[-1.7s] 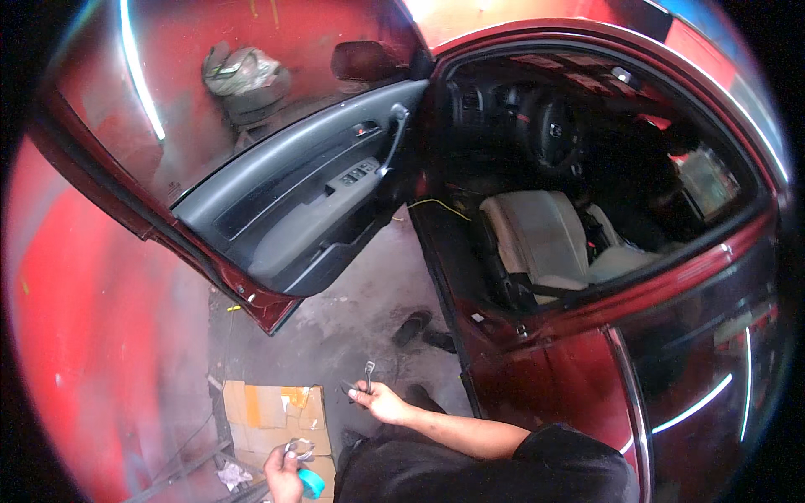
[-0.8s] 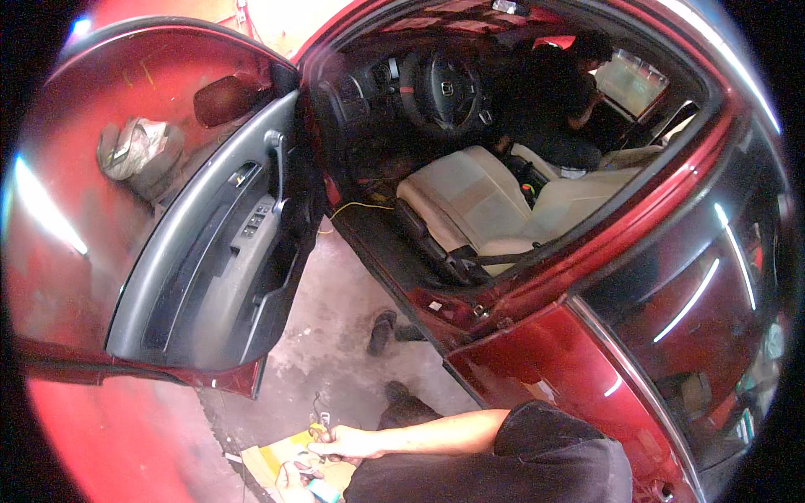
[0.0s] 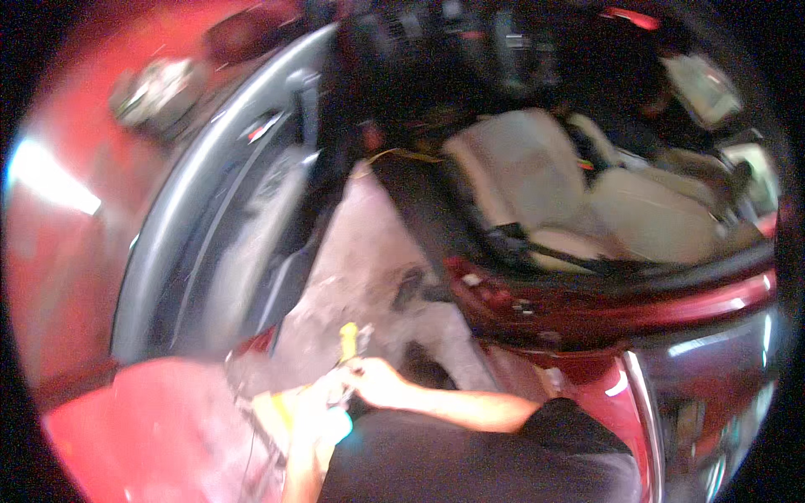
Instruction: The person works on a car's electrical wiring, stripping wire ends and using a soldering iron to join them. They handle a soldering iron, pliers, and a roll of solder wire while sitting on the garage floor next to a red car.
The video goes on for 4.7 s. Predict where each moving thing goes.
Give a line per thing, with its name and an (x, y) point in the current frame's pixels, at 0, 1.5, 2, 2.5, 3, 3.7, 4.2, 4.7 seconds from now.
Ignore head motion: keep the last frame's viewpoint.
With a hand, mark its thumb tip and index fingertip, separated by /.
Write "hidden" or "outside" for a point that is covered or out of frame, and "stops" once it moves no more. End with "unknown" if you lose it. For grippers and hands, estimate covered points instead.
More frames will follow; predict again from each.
yellow-handled soldering iron with cord: (348, 346) (337, 382) (296, 437) (228, 455) (186, 404) (157, 329) (136, 263) (148, 201)
round teal tin: (341, 425) (351, 453) (322, 490) outside (222, 464) (141, 363) (122, 295) (135, 225)
coil of solder wire: (337, 392) (330, 401) (295, 451) hidden hidden hidden (131, 278) (142, 210)
left hand: (330, 389)/(341, 385) (330, 426)/(338, 428) (305, 480)/(304, 478) outside (210, 470)/(215, 469) (140, 347)/(140, 344) (125, 278)/(129, 279) (137, 209)/(134, 207)
right hand: (335, 379)/(335, 383) (328, 387)/(334, 390) (289, 441)/(299, 444) (218, 451)/(228, 453) (180, 408)/(190, 409) (152, 333)/(161, 341) (134, 269)/(139, 277) (144, 204)/(149, 210)

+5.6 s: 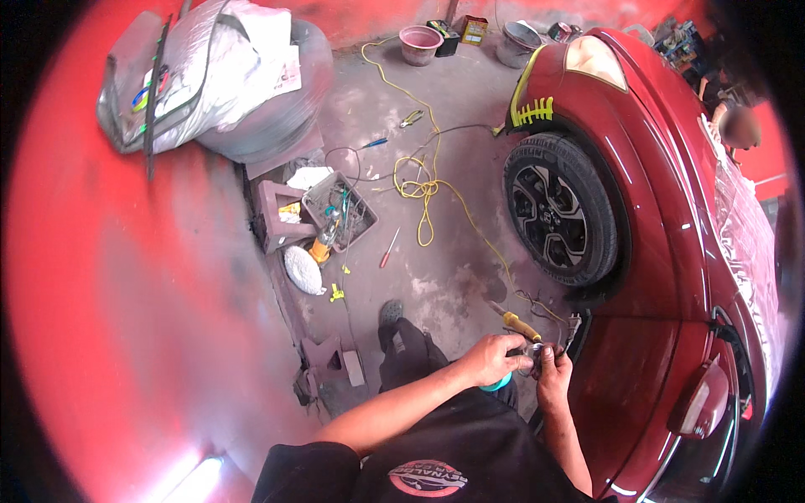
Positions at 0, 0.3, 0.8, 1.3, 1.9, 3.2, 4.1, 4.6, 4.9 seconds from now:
yellow-handled soldering iron with cord: (513, 322) (507, 240) (473, 74) (484, 10) outside (396, 21) (406, 40) (387, 99) (391, 115)
round teal tin: (496, 381) (491, 268) (414, 87) (439, 6) outside (405, 11) (421, 26) (429, 93) (413, 118)
coil of solder wire: (526, 357) (513, 261) (407, 85) (444, 16) outside (401, 24) (412, 36) (411, 102) (411, 134)
left hand: (528, 359)/(521, 352) (510, 262)/(501, 259) (396, 91)/(398, 96) (446, 16)/(450, 28) outside/(468, 9) (398, 23)/(401, 31) (411, 37)/(412, 47) (429, 107)/(432, 108) (409, 133)/(413, 137)
right hand: (546, 347)/(538, 351) (524, 250)/(516, 254) (485, 81)/(481, 94) (483, 11)/(476, 15) outside (401, 32)/(398, 37) (416, 51)/(411, 52) (393, 106)/(390, 107) (397, 125)/(395, 126)

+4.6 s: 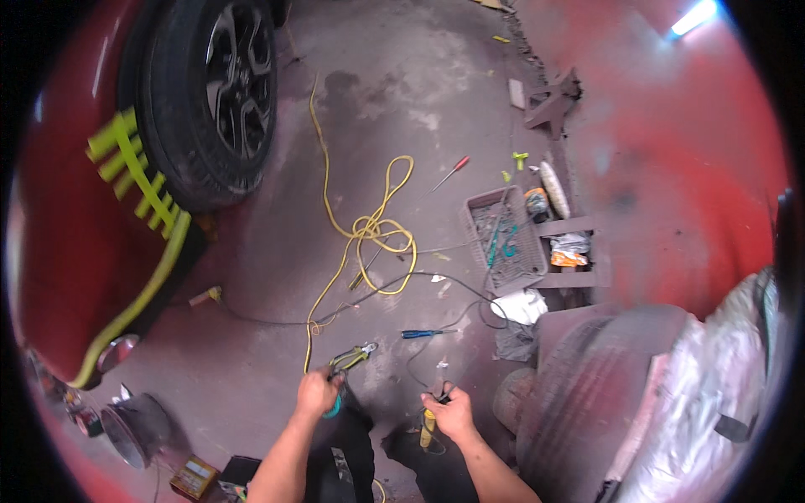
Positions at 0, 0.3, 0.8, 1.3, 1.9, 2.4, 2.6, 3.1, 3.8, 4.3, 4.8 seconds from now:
yellow-handled soldering iron with cord: (430, 412) (412, 384) (433, 336) (436, 353) (431, 354) (435, 374) (441, 371) (484, 342) (487, 349) (428, 337) (408, 331)
round teal tin: (332, 406) (368, 372) hidden hidden (370, 378) stops
coil of solder wire: (385, 394) (385, 344) (389, 346) (387, 355) (385, 365) stops
left hand: (341, 379)/(332, 376) (380, 348)/(373, 342) (389, 366)/(389, 365) (380, 355)/(379, 348) (343, 324)/(346, 323) (438, 298)/(442, 290) (409, 331)/(412, 318) (250, 358)/(242, 348) (364, 335)/(364, 329) (222, 326)/(217, 326) (211, 301)/(210, 308)
right hand: (423, 396)/(428, 396) (407, 365)/(412, 364) (428, 314)/(433, 308) (434, 335)/(439, 329) (425, 334)/(427, 334) (426, 366)/(426, 356) (453, 341)/(450, 343) (547, 322)/(539, 320) (511, 318)/(505, 329) (489, 290)/(483, 302) (485, 290)/(480, 302)

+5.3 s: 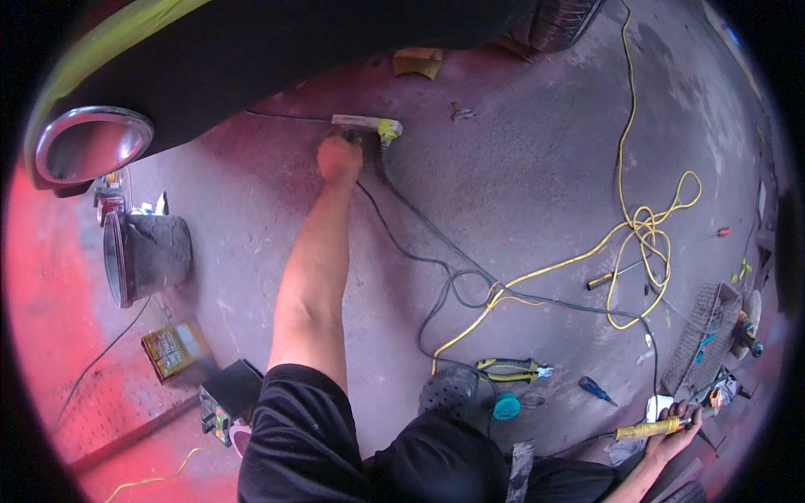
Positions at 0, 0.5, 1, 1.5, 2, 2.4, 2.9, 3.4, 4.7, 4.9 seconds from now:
yellow-handled soldering iron with cord: (668, 426) (662, 420) (659, 415) (656, 420) (655, 425) (628, 453) (608, 428) (566, 405) (526, 372) (513, 374)
white power strip with yellow tape: (367, 124) (367, 119) (369, 114) (369, 110) (360, 109) (355, 106) (385, 119) stops
small orange circuit board: hidden hidden hidden hidden hidden hidden hidden (630, 437) (566, 407) (569, 397)
small black plastic part: hidden hidden hidden hidden hidden hidden hidden (635, 452) (566, 414) (573, 406)
left hand: (360, 140)/(341, 138) (363, 141)/(340, 138) (357, 134)/(342, 114) (358, 127)/(343, 115) (348, 127)/(326, 114) (338, 125)/(321, 124) (562, 396)/(573, 357) (555, 417)/(573, 396) (523, 393)/(524, 362) (510, 396)/(512, 365)
right hand: (702, 407)/(689, 415) (696, 406)/(682, 415) (693, 406)/(680, 415) (692, 412)/(677, 421) (682, 411)/(669, 413) (665, 433)/(649, 434) (643, 408)/(622, 411) (633, 434)/(637, 421) (561, 416)/(575, 403) (568, 401)/(579, 391)

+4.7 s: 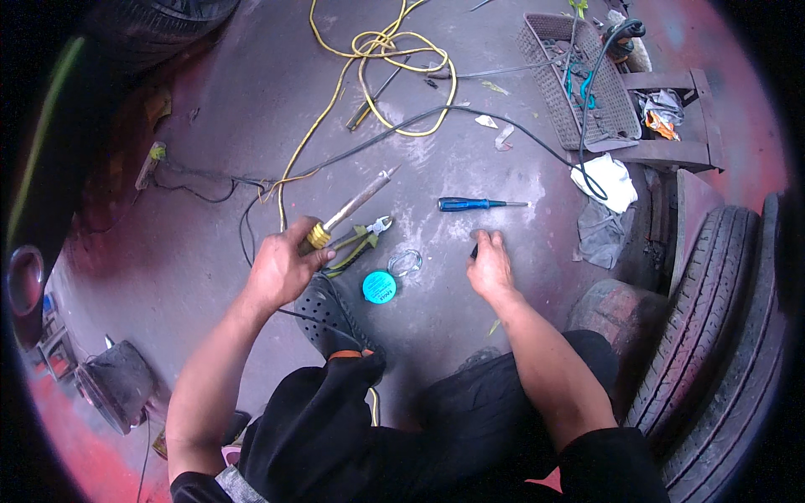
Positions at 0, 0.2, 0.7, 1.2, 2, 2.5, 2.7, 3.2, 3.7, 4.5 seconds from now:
yellow-handled soldering iron with cord: (320, 235) (313, 246) (330, 242) (386, 241) (440, 273) (434, 266) (442, 271) (449, 282) (462, 269) (482, 262)
thin metal file with yellow-black handle: (370, 102) (370, 102) (370, 102) (370, 102) (306, 153) (290, 214) (291, 221) (314, 190) (336, 172) (340, 161)
small orange circuit board: (477, 248) (466, 237) stops
left hand: (333, 255)/(316, 229) (327, 267)/(309, 240) (343, 261)/(327, 238) (396, 260)/(380, 249) (299, 166)/(292, 152) (291, 235)/(274, 249) (301, 218)/(282, 232) (305, 205)/(287, 220) (329, 194)/(308, 209) (333, 174)/(307, 191)
right hand: (474, 260)/(479, 238) (463, 240)/(468, 222) (454, 243)/(455, 238) (434, 230)/(436, 228) (418, 282)/(428, 270) (424, 273)/(429, 257) (433, 276)/(438, 266) (428, 301)/(424, 284) (437, 293)/(431, 274) (476, 266)/(487, 253)

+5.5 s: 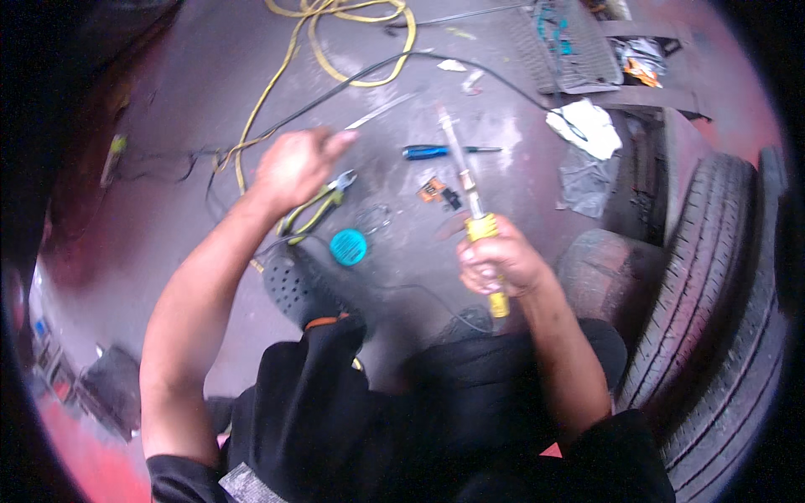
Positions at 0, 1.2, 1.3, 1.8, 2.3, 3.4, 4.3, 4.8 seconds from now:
yellow-handled soldering iron with cord: (481, 226) (130, 117) (167, 137) (327, 201) (288, 171) (290, 242) (309, 233) (324, 240)
thin metal file with yellow-black handle: (358, 123) (289, 127) stops
small orange circuit board: (433, 190) (433, 190) (422, 195) (437, 199) (399, 186) stops
left hand: (353, 135)/(322, 155) (89, 224)/(73, 177) (179, 204)/(160, 178) (314, 235)/(299, 212) (280, 199)/(266, 186) (291, 266)/(273, 259) (305, 260)/(285, 247) (315, 267)/(294, 253)
right hand: (467, 259)/(444, 241) (411, 213)/(427, 183) (421, 214)/(432, 188) (438, 207)/(442, 185) (400, 198)/(410, 172) (417, 121)/(420, 118) (416, 139)/(423, 150) (414, 172)/(418, 177)

